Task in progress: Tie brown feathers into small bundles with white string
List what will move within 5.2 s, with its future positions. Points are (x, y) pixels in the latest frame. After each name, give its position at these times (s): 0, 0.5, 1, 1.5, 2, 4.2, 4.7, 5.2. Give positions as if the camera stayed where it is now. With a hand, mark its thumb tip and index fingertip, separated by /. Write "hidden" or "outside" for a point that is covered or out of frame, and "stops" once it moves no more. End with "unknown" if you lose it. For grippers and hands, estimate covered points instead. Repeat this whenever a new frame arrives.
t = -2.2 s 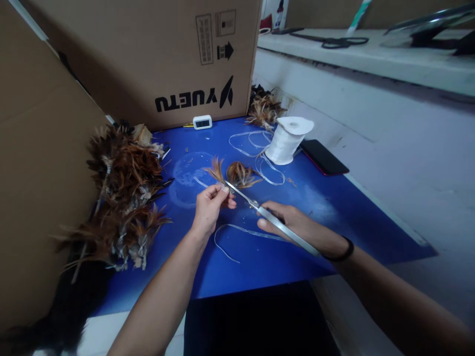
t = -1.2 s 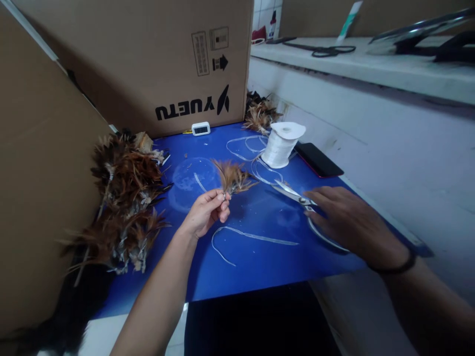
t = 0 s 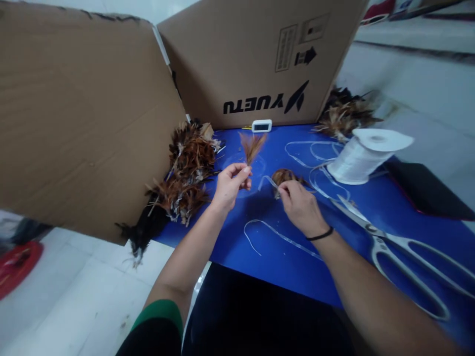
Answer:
tied brown feather bundle: (251, 152) (171, 191) (172, 196) hidden hidden hidden hidden hidden
short white string piece: (269, 181) (276, 185) (320, 172) (354, 168) (341, 175) (311, 189) (312, 189) (289, 186)
left hand: (251, 168)/(247, 171) (175, 202)/(173, 202) (179, 206)/(171, 204) (216, 228)/(215, 220) (226, 237)/(230, 216) unknown
right hand: (282, 189)/(279, 190) (284, 188)/(280, 189) (319, 172)/(315, 173) (341, 167)/(337, 170) (333, 169)/(326, 172) (308, 183)/(303, 188) (310, 182)/(305, 188) (285, 196)/(280, 198)

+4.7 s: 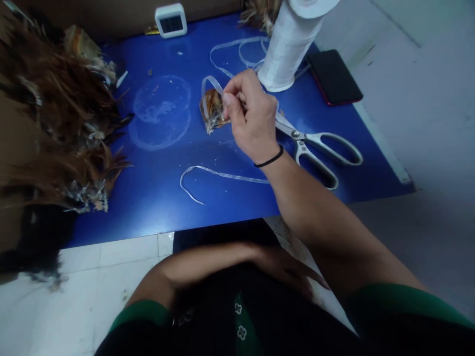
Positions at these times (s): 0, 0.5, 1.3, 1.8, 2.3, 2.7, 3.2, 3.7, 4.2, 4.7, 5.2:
short white string piece: (215, 85) (192, 117) (194, 139) (204, 149) (214, 158) stops
small bunch of brown feathers: hidden hidden hidden (221, 105) (213, 79) (234, 101) (232, 103) (230, 102) (229, 104) (223, 107) (170, 76)
left hand: (297, 280)/(312, 276) (244, 251)/(254, 246) (214, 91)/(199, 90) (224, 116)/(214, 120) (209, 104)/(208, 119) (217, 123)/(221, 140) (220, 129)/(228, 140) (220, 131)/(227, 141) (218, 128)/(226, 144) (211, 121)/(217, 135) (179, 103)/(188, 111)
right hand: (229, 91)/(225, 106) (206, 126)/(204, 132) (210, 154)/(214, 154) (211, 155)/(210, 159) (222, 110)/(218, 111) (217, 110)/(215, 119) (218, 108)/(216, 116) (220, 105)/(215, 120) (218, 111)/(214, 125) (220, 109)/(216, 120) (222, 123)/(216, 121)

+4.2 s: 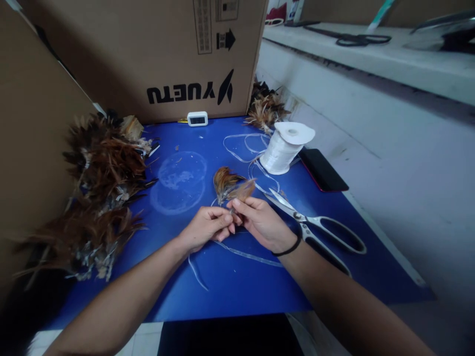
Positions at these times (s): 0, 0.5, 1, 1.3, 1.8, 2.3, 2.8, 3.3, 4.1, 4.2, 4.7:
small bunch of brown feathers: (243, 194) (238, 195) (198, 167) (197, 166) (196, 167) (198, 167) (199, 167) (210, 172) (213, 174) stops
small heap of loose brown feathers: (224, 182) (224, 182) (224, 182) (223, 181) (226, 182) (224, 179) (221, 178) (219, 181) (200, 190) stops
left hand: (233, 214)/(238, 224) (227, 205)/(231, 214) (202, 186)/(207, 189) (201, 186)/(207, 189) (201, 185)/(206, 189) (203, 186)/(207, 190) (203, 186)/(208, 190) (212, 193)/(217, 198) (214, 193)/(218, 199) stops
right hand: (234, 200)/(229, 206) (236, 199)/(231, 202) (234, 200)/(229, 197) (223, 187)/(227, 191) (232, 179)/(232, 180) (232, 187)/(231, 191) (235, 188)/(234, 189) (229, 189)/(231, 188) (234, 181)/(236, 182) (233, 179)/(237, 181) (217, 187)/(222, 190)

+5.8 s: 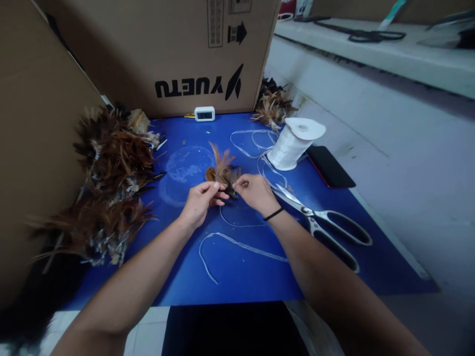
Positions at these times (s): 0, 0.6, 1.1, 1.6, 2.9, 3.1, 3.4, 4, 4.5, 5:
small bunch of brown feathers: (220, 165) (222, 166) (223, 168) (224, 170) (214, 163) (223, 166) (230, 171) stops
left hand: (222, 183)/(225, 188) (224, 184)/(226, 190) (224, 185)/(227, 194) (224, 186)/(228, 194) (218, 181)/(220, 188) (224, 185)/(226, 194) stops
right hand: (234, 185)/(236, 189) (237, 171)/(240, 176) (226, 178)/(229, 184) (225, 180)/(226, 180) (242, 183)/(242, 187) (241, 182)/(242, 184) (245, 180)/(244, 181) (243, 181)/(245, 182) (247, 174)/(248, 173) (251, 167)/(254, 166)

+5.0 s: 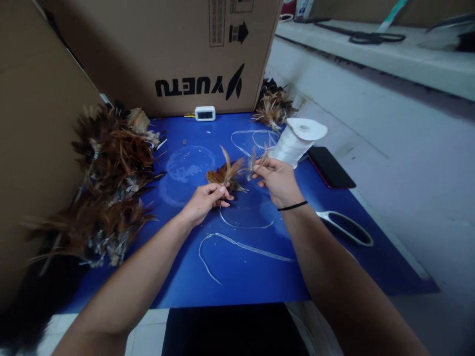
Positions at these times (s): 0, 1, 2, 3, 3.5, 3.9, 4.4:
small bunch of brown feathers: (230, 171) (223, 169) (220, 166) (215, 163) (215, 164) (221, 168) (223, 169)
left hand: (229, 188)/(228, 196) (226, 184)/(226, 192) (223, 182)/(224, 189) (219, 180)/(222, 188) (221, 181)/(224, 188) (223, 182)/(225, 192) (224, 184)/(225, 193)
right hand: (253, 167)/(255, 166) (236, 188)/(240, 183) (223, 194)/(229, 200) (240, 170)/(249, 172) (225, 183)/(232, 184) (222, 187)/(228, 187) (226, 184)/(229, 186)

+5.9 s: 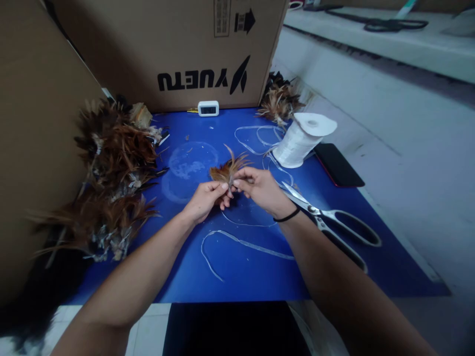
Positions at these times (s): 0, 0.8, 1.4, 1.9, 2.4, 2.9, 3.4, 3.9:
small bunch of brown feathers: (232, 169) (227, 165) (226, 166) (223, 161) (227, 165) (228, 165) (231, 167) (239, 171)
left hand: (231, 184)/(233, 195) (228, 181)/(228, 193) (228, 181)/(227, 193) (225, 177)/(227, 186) (228, 181)/(231, 193) (230, 182)/(230, 195) (230, 184)/(229, 195) (230, 187)/(229, 199)
right hand: (234, 182)/(233, 181) (227, 190)/(230, 187) (231, 187)/(227, 189) (233, 177)/(235, 175) (230, 180)/(230, 178) stops

